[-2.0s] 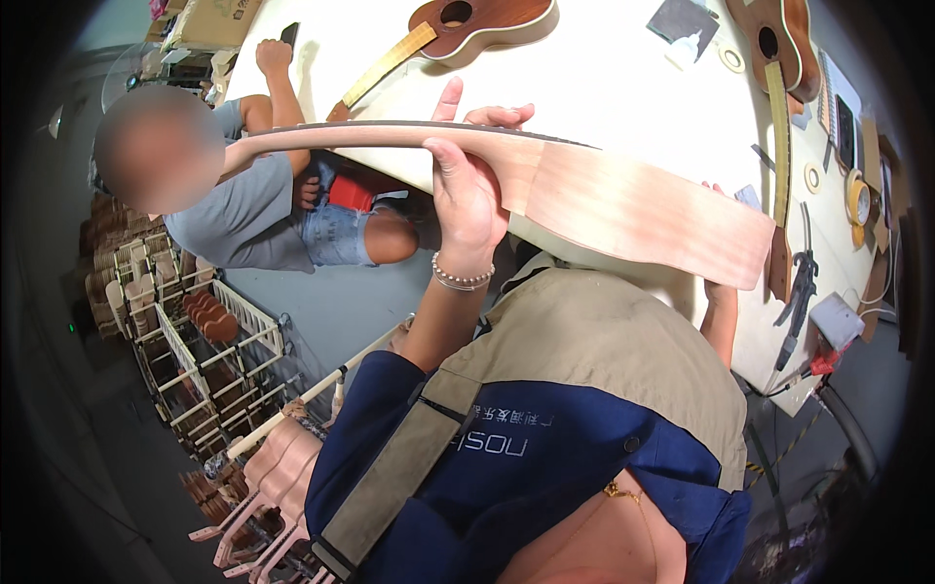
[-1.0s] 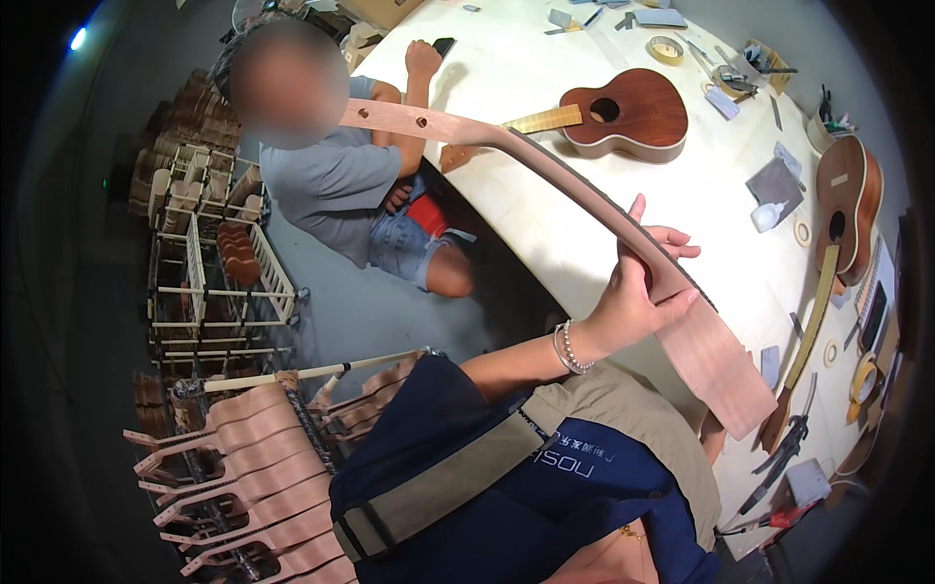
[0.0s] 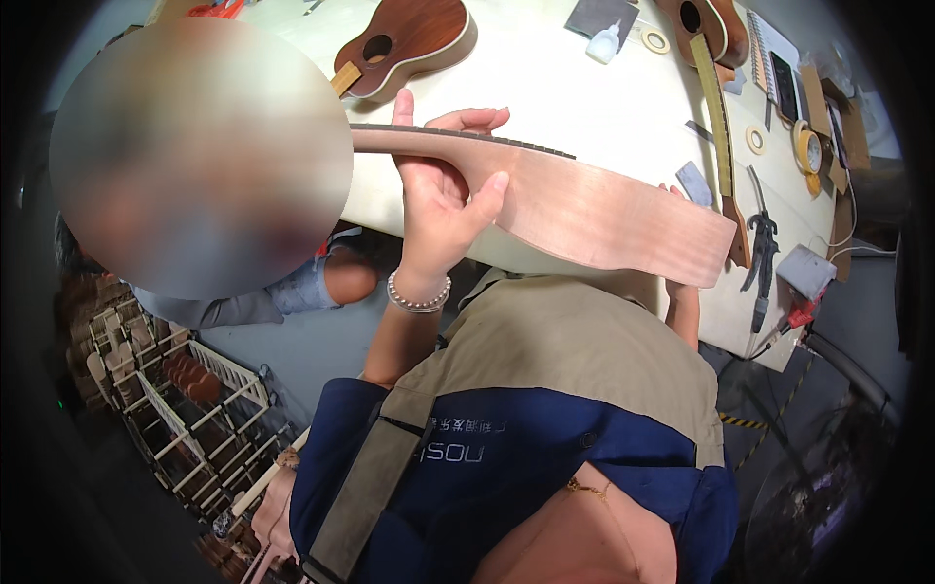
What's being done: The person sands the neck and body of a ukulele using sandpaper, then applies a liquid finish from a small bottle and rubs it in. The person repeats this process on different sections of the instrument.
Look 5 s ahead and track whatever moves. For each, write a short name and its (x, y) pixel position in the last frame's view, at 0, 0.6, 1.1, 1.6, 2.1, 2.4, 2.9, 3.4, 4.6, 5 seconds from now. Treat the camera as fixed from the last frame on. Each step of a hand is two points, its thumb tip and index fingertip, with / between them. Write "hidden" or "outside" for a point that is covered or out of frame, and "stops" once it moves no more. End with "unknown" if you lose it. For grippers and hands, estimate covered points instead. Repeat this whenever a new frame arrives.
unfinished pale wood ukulele: (548, 201) (521, 172) (578, 166) (573, 180) (469, 159) (487, 177) (512, 174) (515, 164) stops
small blue-gray sandpaper pad: (694, 184) (694, 184) (694, 184) (694, 184) (694, 184) (686, 173) (624, 135) (539, 84) (641, 67) (637, 72)
left hand: (501, 171)/(400, 90) (372, 127)/(396, 92) (388, 117)/(410, 73) (351, 134)/(416, 68) (326, 57)/(410, 44) (485, 51)/(491, 63) (528, 115)/(522, 96) (532, 155)/(514, 106) stops
right hand: (680, 211)/(670, 188) (637, 254)/(648, 227) (709, 216)/(692, 189) (721, 228)/(705, 196) (629, 245)/(635, 219) (681, 193)/(694, 181) (627, 160)/(637, 136) (556, 130)/(531, 100) (612, 61)/(643, 78) (605, 53)/(616, 71)

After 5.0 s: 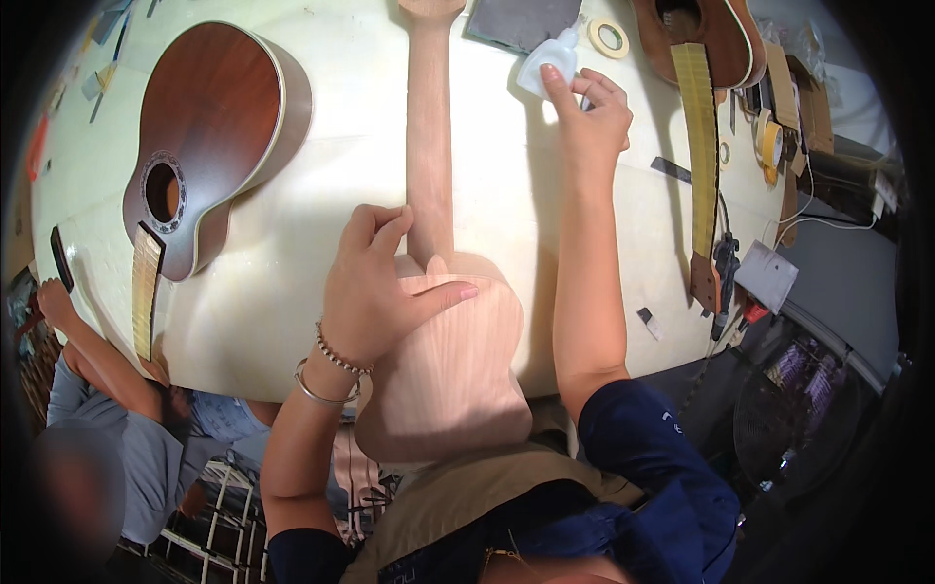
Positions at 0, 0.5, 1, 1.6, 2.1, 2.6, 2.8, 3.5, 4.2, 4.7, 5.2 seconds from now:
small white squeeze bottle: (546, 67) (508, 214) (497, 228) (499, 227) (502, 227) (503, 227) (505, 227) (508, 226) (510, 226) (535, 156) (513, 70)
left hand: (462, 291)/(406, 220) (458, 292)/(408, 214) (459, 293)/(409, 213) (463, 292)/(408, 214) (458, 293)/(408, 212) (460, 294)/(409, 213) (460, 294)/(409, 213) (466, 290)/(408, 218) (465, 293)/(410, 213) (465, 290)/(409, 216) (460, 270)/(405, 221)
right hand: (543, 72)/(555, 91) (521, 218)/(522, 200) (506, 232)/(508, 214) (507, 233)/(508, 213) (507, 234)/(508, 212) (507, 232)/(508, 211) (507, 232)/(508, 212) (508, 235)/(509, 212) (509, 234)/(509, 212) (533, 169)/(542, 156) (560, 115)/(613, 116)

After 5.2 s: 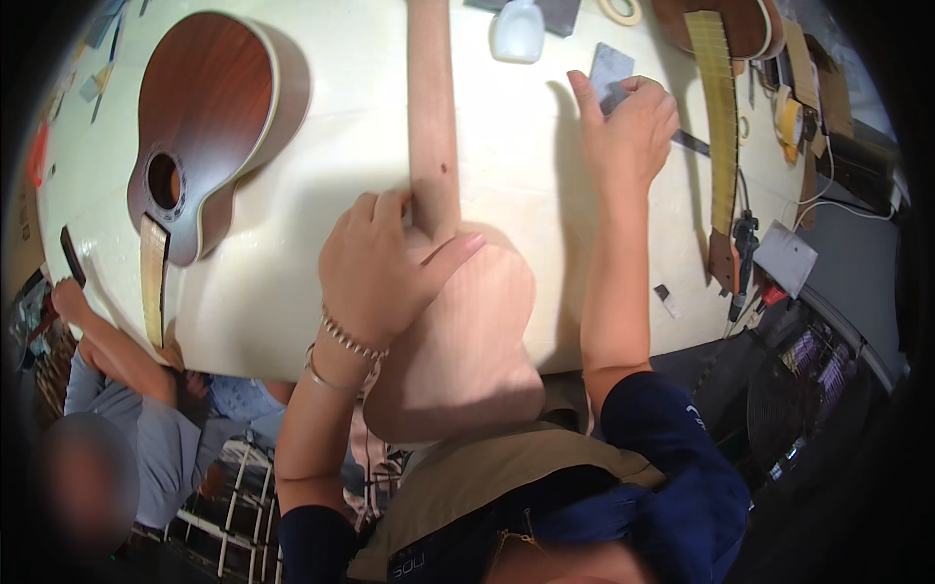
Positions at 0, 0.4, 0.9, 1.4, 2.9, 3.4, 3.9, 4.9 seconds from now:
unfinished pale wood ukulele: (453, 280) (438, 290) (435, 335) (439, 339) (445, 319) (440, 312) (441, 309) (438, 335)
small blue-gray sandpaper pad: (611, 74) (588, 103) (456, 181) (444, 180) (423, 160) (600, 57) (631, 81) (631, 81)
small white squeeze bottle: (517, 32) (517, 32) (517, 32) (517, 32) (517, 32) (517, 32) (519, 23) (509, 201)
left hand: (469, 244)/(411, 195) (443, 258)/(400, 210) (457, 315)/(407, 242) (464, 318)/(413, 247) (452, 294)/(415, 217) (451, 290)/(408, 218) (457, 292)/(405, 226) (447, 312)/(395, 223)
right hand: (570, 83)/(627, 84) (568, 135)/(587, 91) (485, 200)/(425, 197) (480, 199)/(416, 192) (456, 175)/(413, 159) (592, 95)/(599, 50) (498, 32)/(553, 26) (518, 187)/(518, 168)

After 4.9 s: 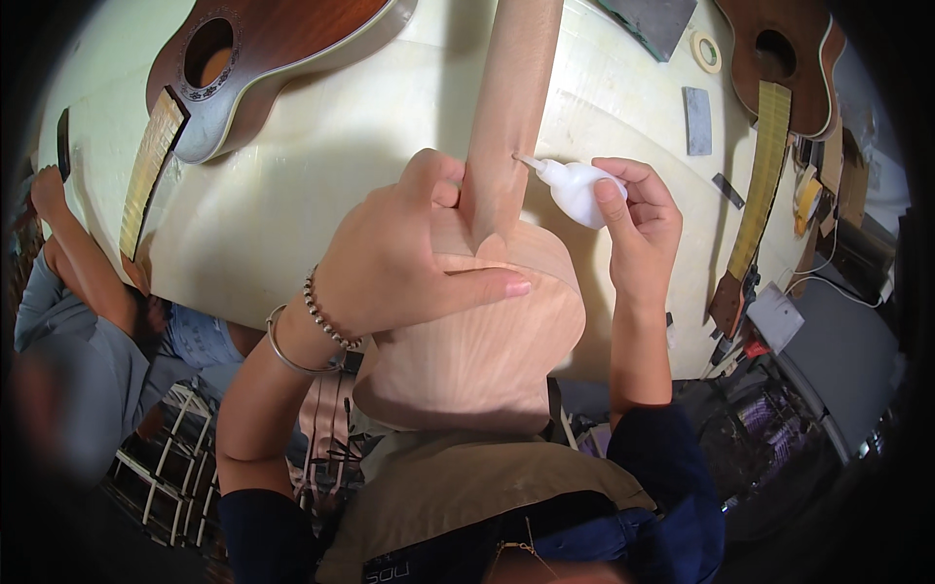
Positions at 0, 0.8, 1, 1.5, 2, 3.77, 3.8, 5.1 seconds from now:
small blue-gray sandpaper pad: (697, 121) (697, 121) (697, 121) (697, 121) (588, 136) (523, 155) (521, 139) (528, 80)
small white squeeze bottle: (583, 191) (587, 195) (602, 180) (630, 39) (639, 73) (639, 73) (639, 73) hidden
left hand: (496, 287)/(465, 177) (496, 286)/(466, 179) (497, 282)/(464, 179) (508, 280)/(458, 180) (491, 282)/(457, 181) (514, 288)/(470, 185) (515, 285)/(471, 183) (515, 276)/(489, 181)
right hand: (598, 180)/(595, 163) (604, 183)/(604, 165) (618, 171)/(618, 153) (637, 55)/(651, 54) (590, 163)/(602, 123) (536, 155)/(506, 126) (541, 145)/(510, 114) (557, 146)/(530, 119)

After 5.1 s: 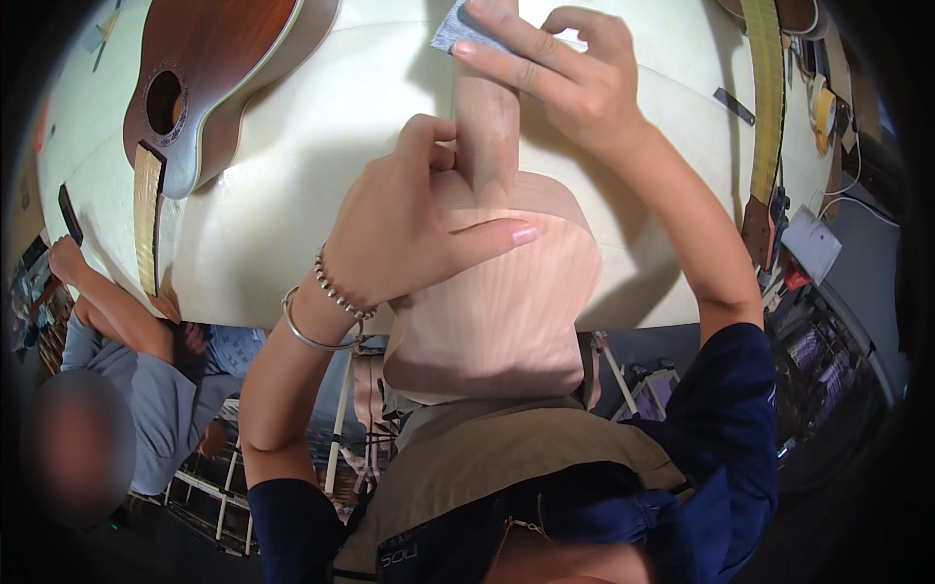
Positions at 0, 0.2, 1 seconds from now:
small blue-gray sandpaper pad: (470, 29) (490, 74) (508, 83)
right hand: (523, 89)/(479, 67) (518, 103)/(477, 85) (533, 104)/(488, 88)

